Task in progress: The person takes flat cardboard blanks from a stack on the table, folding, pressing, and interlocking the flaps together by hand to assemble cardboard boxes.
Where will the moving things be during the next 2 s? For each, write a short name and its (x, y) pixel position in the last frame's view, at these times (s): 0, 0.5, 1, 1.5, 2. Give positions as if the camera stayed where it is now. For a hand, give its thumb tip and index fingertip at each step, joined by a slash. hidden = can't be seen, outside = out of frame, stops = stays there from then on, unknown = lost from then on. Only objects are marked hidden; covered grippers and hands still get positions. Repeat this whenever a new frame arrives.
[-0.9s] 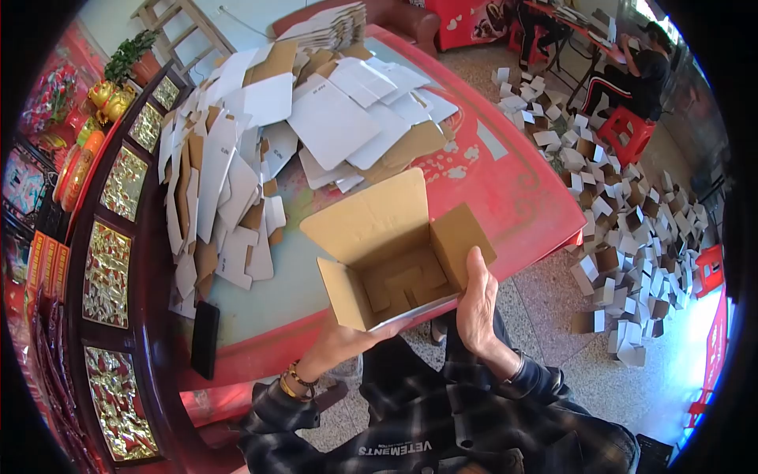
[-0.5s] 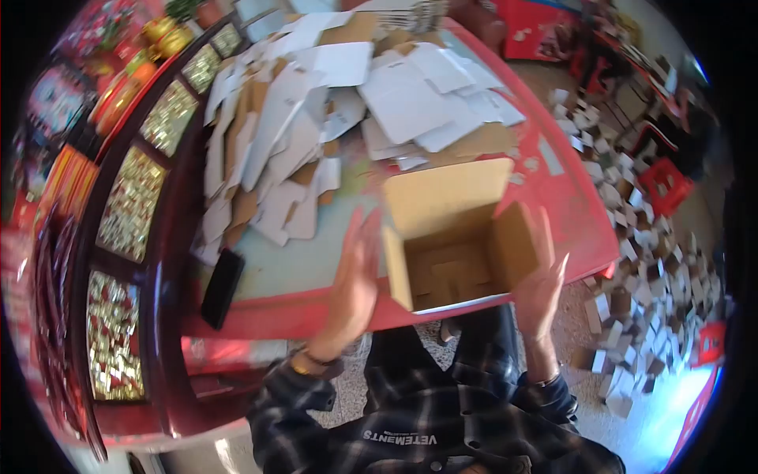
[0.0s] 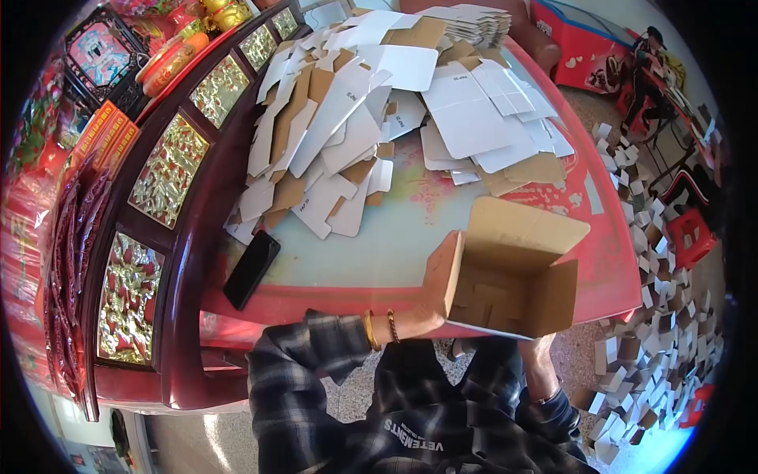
open cardboard box: (512, 280) (522, 284) (495, 289) (474, 260) (503, 257)
left hand: (475, 267)/(476, 238) (471, 260)/(473, 249) (466, 256)/(473, 253) (435, 269)/(440, 263) (436, 208)/(453, 218)
right hand: (526, 305)/(533, 288) (512, 322)/(519, 306) (510, 307)/(528, 276) (514, 264)/(517, 236) (592, 263)/(578, 245)

